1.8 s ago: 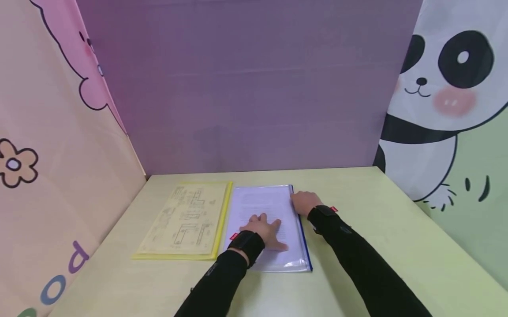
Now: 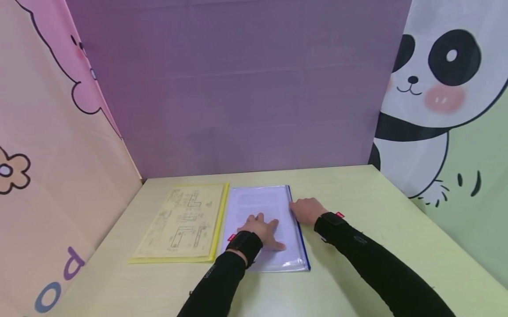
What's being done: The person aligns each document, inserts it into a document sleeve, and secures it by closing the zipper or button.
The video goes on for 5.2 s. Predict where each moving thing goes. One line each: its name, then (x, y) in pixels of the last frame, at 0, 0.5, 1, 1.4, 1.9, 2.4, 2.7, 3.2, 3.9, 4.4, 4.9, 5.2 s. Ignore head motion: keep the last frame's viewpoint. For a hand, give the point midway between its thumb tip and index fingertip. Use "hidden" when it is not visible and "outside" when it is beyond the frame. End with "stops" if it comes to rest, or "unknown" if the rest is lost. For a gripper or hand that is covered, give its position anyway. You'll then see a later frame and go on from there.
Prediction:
clear document sleeve with blue zipper: (262, 225) (262, 226) (262, 226) (262, 226) (261, 226) (262, 226) (262, 226) (262, 227) (262, 226) (264, 224) (264, 217) (264, 213)
left hand: (282, 235) (282, 235) (282, 235) (282, 235) (282, 235) (282, 234) (282, 234) (282, 234) (282, 234) (283, 232) (282, 224) (281, 221)
right hand: (298, 212) (297, 213) (301, 219) (301, 220) (301, 221) (302, 228) (303, 230) (302, 231) (303, 237) (304, 234) (305, 227) (302, 222)

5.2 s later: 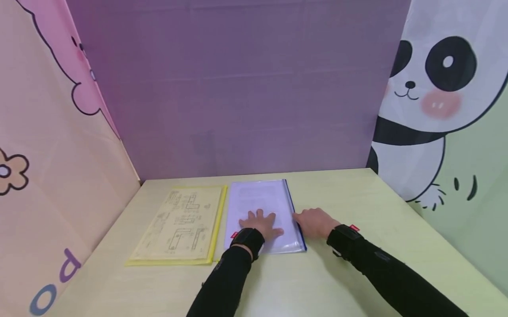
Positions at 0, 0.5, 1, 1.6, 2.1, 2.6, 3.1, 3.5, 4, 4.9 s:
right hand: (300, 225) (299, 223) (299, 223) (298, 221) (300, 225) (300, 228) (300, 229) (301, 232) (301, 233) (303, 238)

